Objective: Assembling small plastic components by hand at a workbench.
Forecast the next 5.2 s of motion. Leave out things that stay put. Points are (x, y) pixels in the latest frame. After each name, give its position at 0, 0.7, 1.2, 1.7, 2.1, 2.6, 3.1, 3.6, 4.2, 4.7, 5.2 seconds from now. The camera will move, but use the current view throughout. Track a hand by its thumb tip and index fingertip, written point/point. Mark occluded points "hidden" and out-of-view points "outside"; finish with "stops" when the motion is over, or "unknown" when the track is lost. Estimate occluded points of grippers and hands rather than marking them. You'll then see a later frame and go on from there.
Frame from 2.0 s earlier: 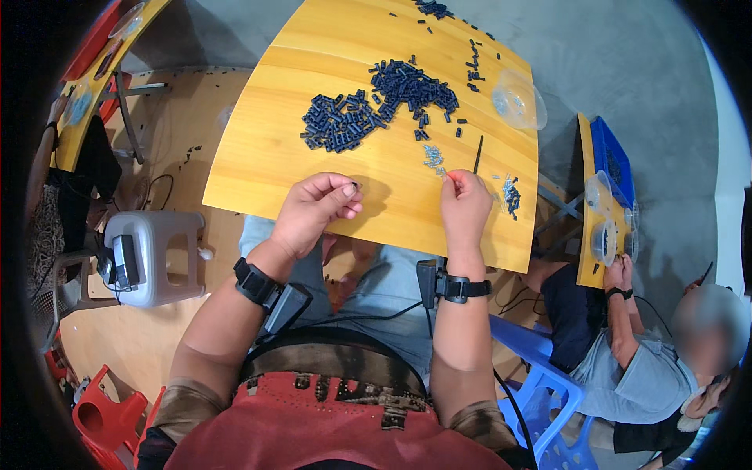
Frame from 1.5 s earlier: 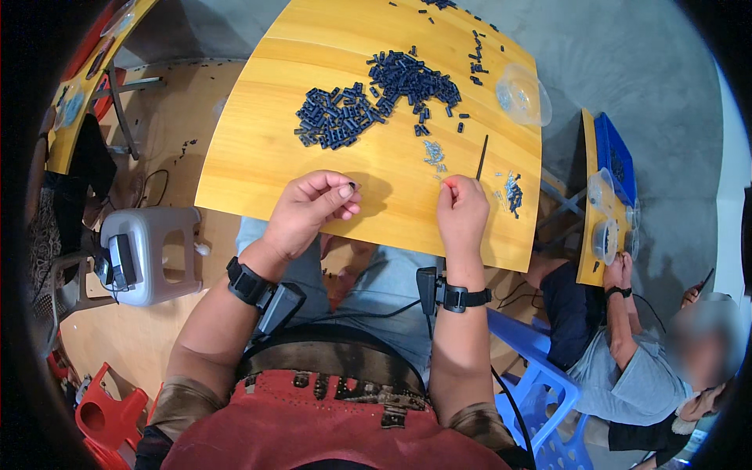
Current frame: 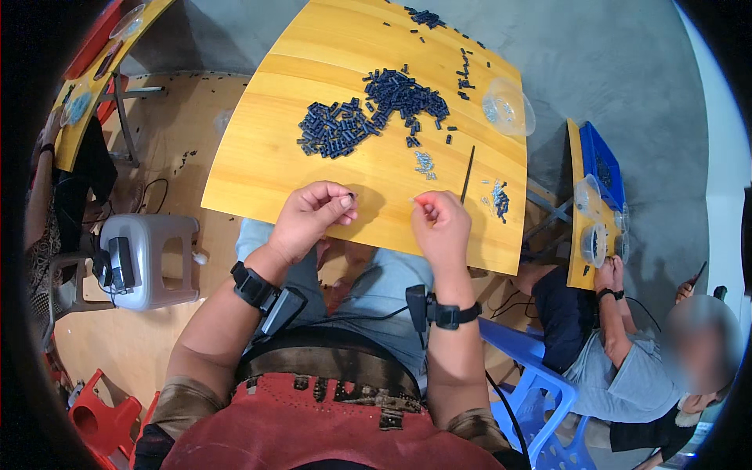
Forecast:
small black plastic insert: (351, 195) (359, 233) (358, 246) (369, 270) (370, 273) (370, 267) (368, 260) hidden hidden (354, 198) (353, 201)
tiny pale blue pin: (412, 200) (364, 252) (366, 254) (376, 267) (376, 270) (374, 265) hidden hidden hidden hidden hidden
left hand: (345, 203)/(350, 199) (354, 242)/(356, 238) (354, 256)/(357, 251) (363, 278)/(370, 272) (365, 279)/(373, 276) (366, 274)/(373, 269) (362, 262)/(370, 263) (360, 260)/(365, 262) (351, 210)/(355, 212) (349, 202)/(352, 206) (348, 207)/(351, 207)
right hand: (419, 207)/(421, 206) (367, 259)/(372, 256) (368, 263)/(372, 260) (381, 270)/(385, 262) (382, 274)/(384, 270) (378, 269)/(383, 266) (365, 277)/(373, 261) (366, 272)/(370, 260) (424, 189)/(430, 186) (443, 145)/(445, 144) (415, 128)/(422, 125)

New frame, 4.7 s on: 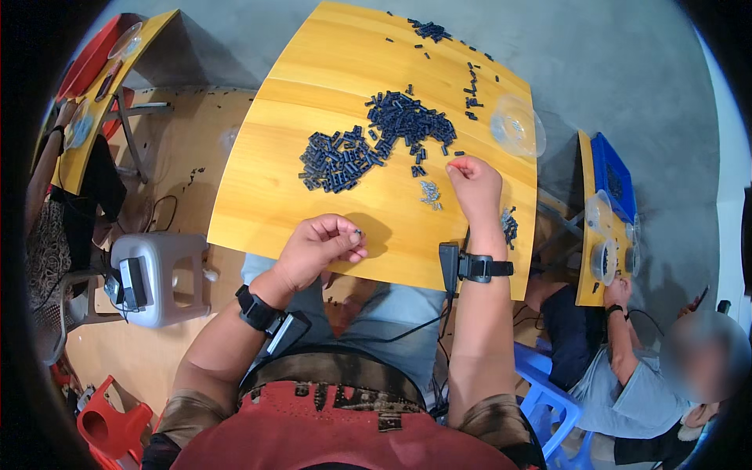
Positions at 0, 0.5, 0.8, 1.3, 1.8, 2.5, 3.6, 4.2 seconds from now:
small black plastic insert: (358, 233) (357, 236) (358, 236) (356, 234) (357, 234) (382, 296) (380, 303) (378, 303)
left hand: (353, 237)/(356, 240) (352, 242)/(356, 241) (351, 243)/(355, 240) (350, 241)/(356, 239) (352, 240)/(357, 239) (378, 304)/(382, 300) (373, 312)/(378, 305) (373, 312)/(376, 312)
right hand: (449, 169)/(452, 168) (421, 152)/(428, 148) (417, 151)/(424, 148) (422, 153)/(427, 151) (419, 202)/(425, 191) (396, 296)/(396, 281) (389, 304)/(389, 295) (386, 306)/(386, 297)

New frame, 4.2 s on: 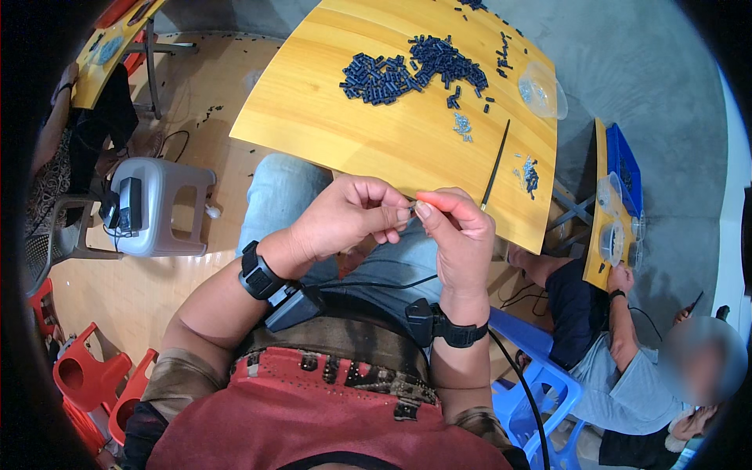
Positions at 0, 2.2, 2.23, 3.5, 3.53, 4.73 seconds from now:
left hand: (404, 215)/(405, 219) (390, 208)/(395, 213) (390, 208)/(395, 213) (388, 200)/(393, 208) (388, 200)/(394, 208) (393, 216)/(397, 228)
right hand: (419, 210)/(420, 200) (392, 228)/(402, 200) (392, 228)/(402, 200) (395, 215)/(405, 215) (395, 215)/(405, 215) (402, 237)/(412, 220)

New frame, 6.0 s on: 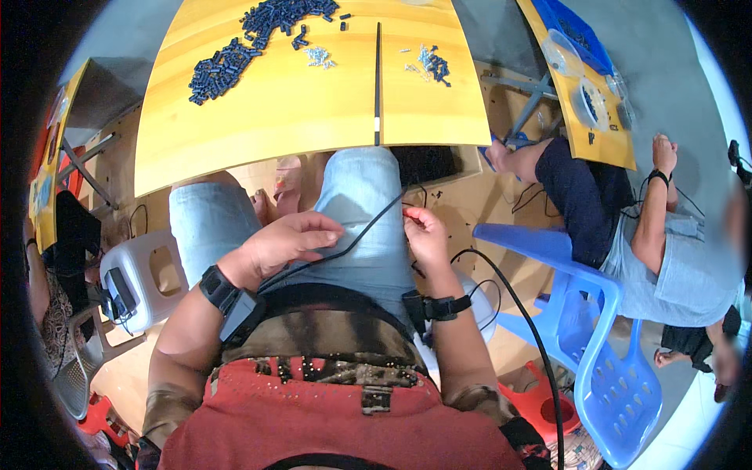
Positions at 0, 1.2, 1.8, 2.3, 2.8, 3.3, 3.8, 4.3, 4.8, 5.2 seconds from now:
left hand: (333, 238)/(338, 237) (274, 228)/(293, 216) (200, 121)/(211, 114) (243, 122)/(253, 118) (212, 107)/(205, 87) (242, 110)/(194, 60) (244, 106)/(198, 57) stops
right hand: (403, 220)/(401, 214) (272, 244)/(271, 225) (358, 64)/(360, 59) (352, 32)/(355, 30) (303, 35)/(304, 22) (265, 34)/(266, 6) (255, 54)/(259, 26) (241, 73)/(245, 41) (250, 65)/(257, 31) (249, 76)/(252, 38)

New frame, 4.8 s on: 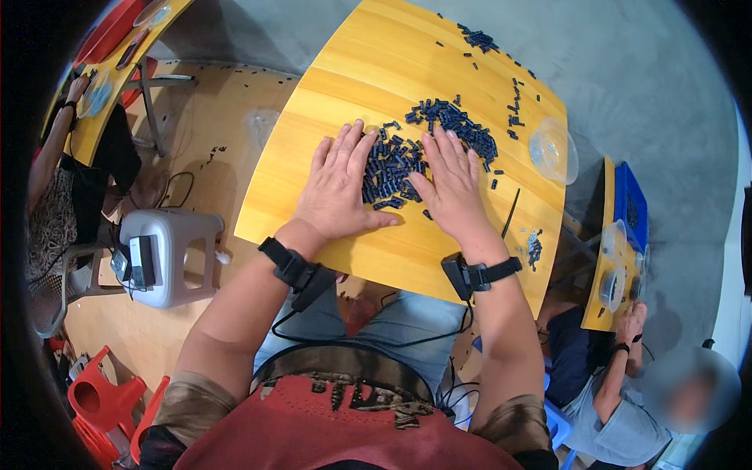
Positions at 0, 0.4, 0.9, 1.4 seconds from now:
black plastic housing: (428, 215) (428, 215) (428, 215) (430, 231)
left hand: (391, 221)/(372, 134) (387, 220)/(370, 135) (387, 213)/(369, 135) (368, 196)/(358, 148)
right hand: (410, 179)/(429, 140) (404, 189)/(422, 147) (441, 227)/(447, 212) (427, 233)/(432, 230)

